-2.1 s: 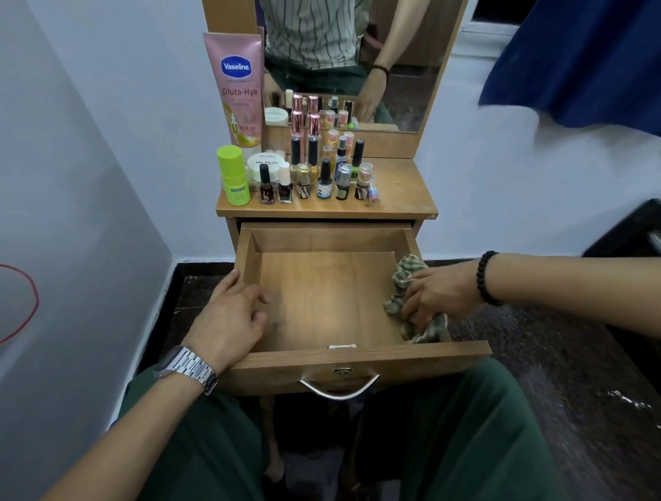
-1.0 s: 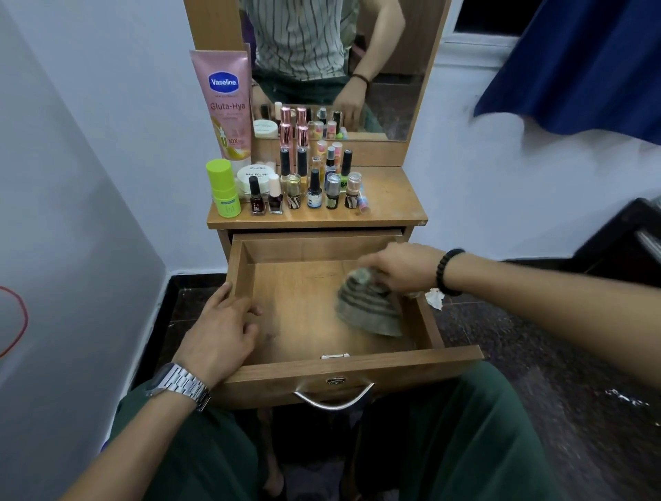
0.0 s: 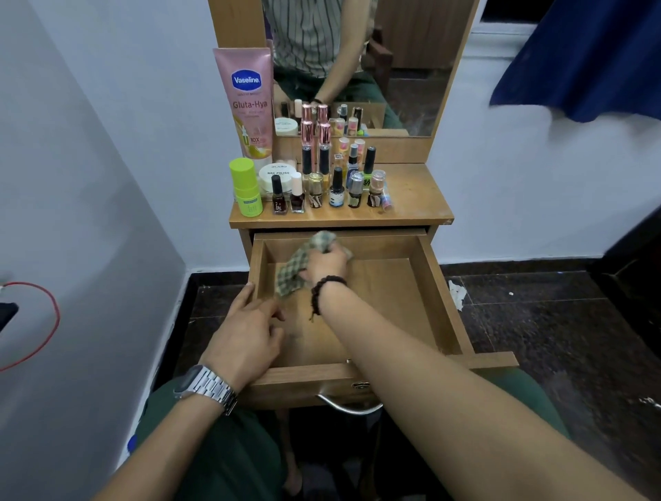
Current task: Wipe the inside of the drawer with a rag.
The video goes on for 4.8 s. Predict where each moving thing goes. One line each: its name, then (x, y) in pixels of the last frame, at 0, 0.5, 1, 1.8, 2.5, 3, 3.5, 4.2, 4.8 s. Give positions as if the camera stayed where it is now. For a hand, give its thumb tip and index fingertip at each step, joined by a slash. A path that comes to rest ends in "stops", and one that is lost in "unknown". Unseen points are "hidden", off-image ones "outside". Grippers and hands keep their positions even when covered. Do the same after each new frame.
green checked rag: (305, 262) (368, 261) (273, 258) (328, 259) (379, 267) (320, 261) (285, 284) (408, 326) (332, 314)
right hand: (313, 252)/(321, 244) (386, 250)/(389, 246) (275, 256)/(272, 255) (319, 280)/(323, 272) (378, 275)/(380, 273) (316, 255)/(324, 252) (292, 310)/(286, 296) (432, 342)/(430, 354) (353, 345)/(324, 324)

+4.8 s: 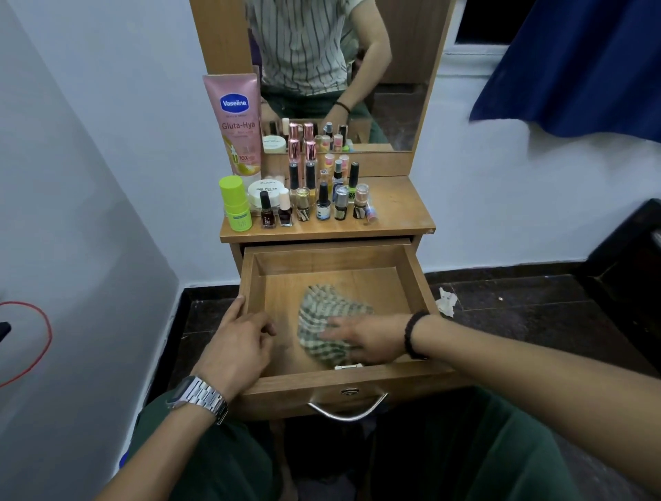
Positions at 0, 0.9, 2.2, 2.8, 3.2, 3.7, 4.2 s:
green checked rag: (325, 322) (353, 287) (272, 274) (317, 312) (324, 320) (323, 369) (324, 399)
left hand: (268, 324)/(279, 323) (272, 325)/(283, 322) (273, 328)/(287, 328) (270, 316)/(277, 294) (292, 313)/(298, 310) (290, 351)/(307, 322) (280, 358)/(254, 310)
right hand: (347, 352)/(318, 332) (360, 302)/(347, 280) (279, 266)/(272, 267) (345, 256)/(309, 292) (377, 245)/(312, 302) (336, 348)/(323, 333) (353, 341)/(344, 313)

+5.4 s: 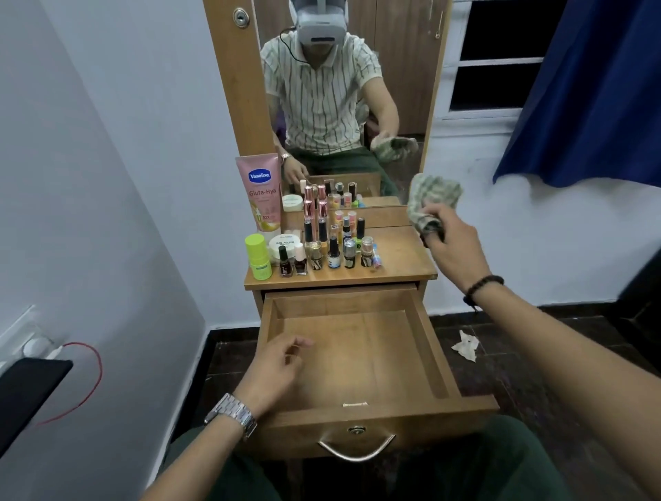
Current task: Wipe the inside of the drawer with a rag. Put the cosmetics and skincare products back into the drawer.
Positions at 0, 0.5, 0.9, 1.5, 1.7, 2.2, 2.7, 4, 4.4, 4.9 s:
green checked rag: (431, 201) (399, 236) stops
pink Vaseline lotion tube: (263, 193) (263, 193) (263, 193) (266, 191) (263, 188) (287, 179) (321, 317) (288, 354) (287, 344) (287, 344)
left hand: (301, 356)/(317, 341) (289, 358)/(299, 339) (280, 277)/(293, 267) (246, 150)/(251, 151) (238, 143)/(249, 149) (253, 121)/(261, 125) (300, 279)/(299, 259) (298, 361)/(294, 335) (227, 249)/(230, 252) (254, 240)/(254, 244)
right hand: (429, 227)/(423, 214) (389, 258)/(391, 243) (389, 256)/(394, 237) (366, 252)/(361, 218) (353, 255)/(347, 220) (323, 234)/(331, 191) (311, 329)/(315, 313) (301, 323)/(298, 323) (245, 169)/(262, 179) (246, 206)/(272, 213)

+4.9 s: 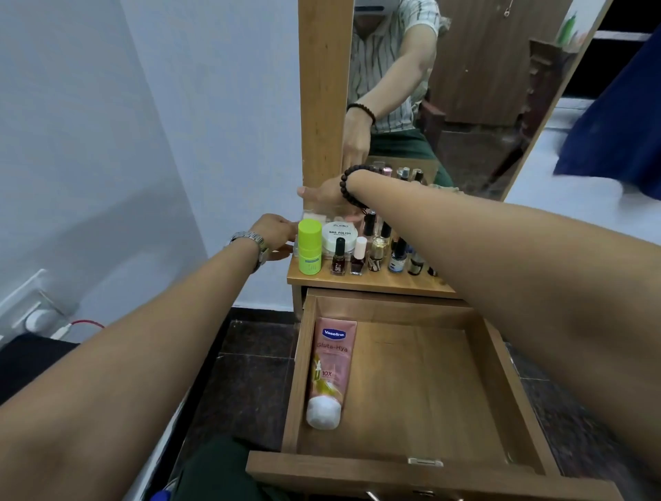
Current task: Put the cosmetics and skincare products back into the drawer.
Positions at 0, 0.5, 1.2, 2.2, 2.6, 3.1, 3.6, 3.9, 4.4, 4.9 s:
round white jar: (340, 233) (336, 233) (293, 230) (247, 280) (395, 379) (431, 372) (444, 369) (444, 367) (445, 360) (443, 346)
clear plastic box: (321, 229) (321, 232) (281, 233) (220, 290) (400, 400) (466, 380) (480, 385) (483, 383) (491, 384) (542, 409)
left hand: (300, 228)/(299, 233) (298, 239)/(300, 238) (267, 232)/(264, 233) (213, 277)/(218, 281) (352, 370)/(353, 367) (405, 371)/(414, 366) (416, 371)/(418, 361) (421, 371)/(419, 360) (418, 355)/(418, 352) (432, 348)/(428, 342)
right hand: (300, 187)/(325, 198) (298, 195)/(318, 204) (313, 206)/(298, 198) (239, 302)/(242, 249) (382, 401)/(383, 346) (417, 391)/(427, 358) (437, 382)/(451, 347) (439, 380)/(451, 343) (441, 369)/(451, 336) (447, 365)/(460, 328)

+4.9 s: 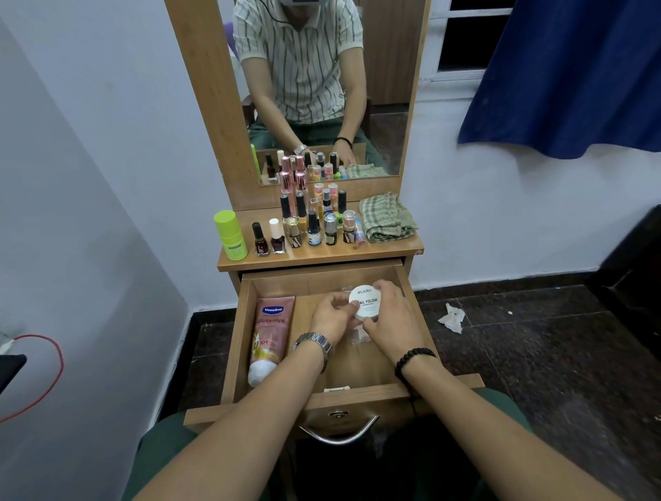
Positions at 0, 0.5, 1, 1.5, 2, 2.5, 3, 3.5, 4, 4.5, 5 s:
round white jar: (365, 302) (374, 297) (380, 295) (381, 290) stops
pink perfume bottle with rose-gold cap: (285, 190) (285, 190) (285, 190) (285, 190) (285, 190) (285, 190) (285, 190) (284, 192) (287, 189) (280, 190) (280, 175)
left hand: (356, 306)/(353, 301) (368, 301)/(364, 295) (373, 299)/(370, 296) (375, 294)/(372, 292) (375, 292)/(373, 291) (350, 292)/(356, 292) (284, 160)/(288, 155) (288, 183)/(289, 173) (296, 190)/(295, 176) (283, 191)/(285, 178) (278, 170)/(287, 129)
right hand: (365, 316)/(374, 284) (372, 318)/(377, 300) (372, 320)/(374, 300) (367, 327)/(375, 295) (366, 329)/(375, 293) (380, 320)/(383, 286) (374, 320)/(373, 283) (372, 318)/(368, 282) (370, 316)/(367, 282) (371, 318)/(368, 285) (357, 311)/(349, 279)

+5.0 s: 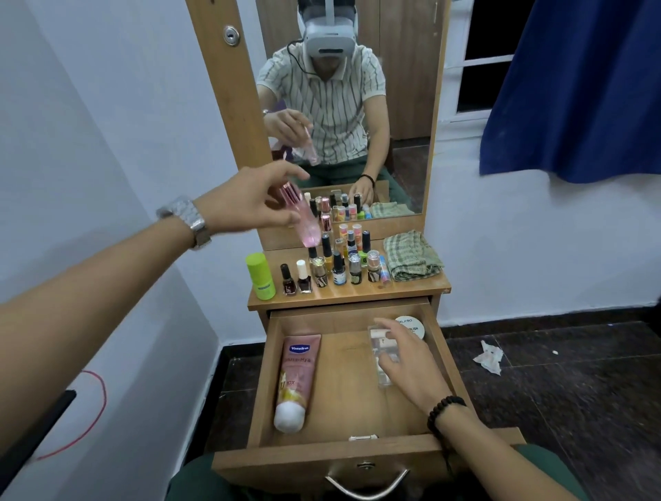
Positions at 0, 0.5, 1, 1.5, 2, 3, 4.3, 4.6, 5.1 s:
pink perfume bottle with rose-gold cap: (303, 217) (358, 332) (389, 367) (402, 399) (406, 406) (409, 411) (411, 398) stops
clear perfume bottle with rose-gold cap: (326, 229) (326, 229) (326, 229) (326, 229) (326, 229) (326, 229) (325, 223) (318, 197) (377, 334)
left hand: (300, 217)/(308, 179) (355, 328)/(354, 281) (366, 359)/(378, 358) (379, 398)/(372, 398) (382, 404)/(373, 410) (361, 330)/(351, 343) (326, 231)/(329, 220) (320, 199)/(321, 182) (378, 344)/(382, 320)
right hand: (381, 353)/(372, 319) (359, 333)/(353, 291) (378, 372)/(384, 359) (409, 393)/(402, 382) (422, 390)/(406, 378) (396, 394)/(383, 360) (381, 369)/(368, 353) (381, 342)/(370, 333) (381, 359)/(377, 336)

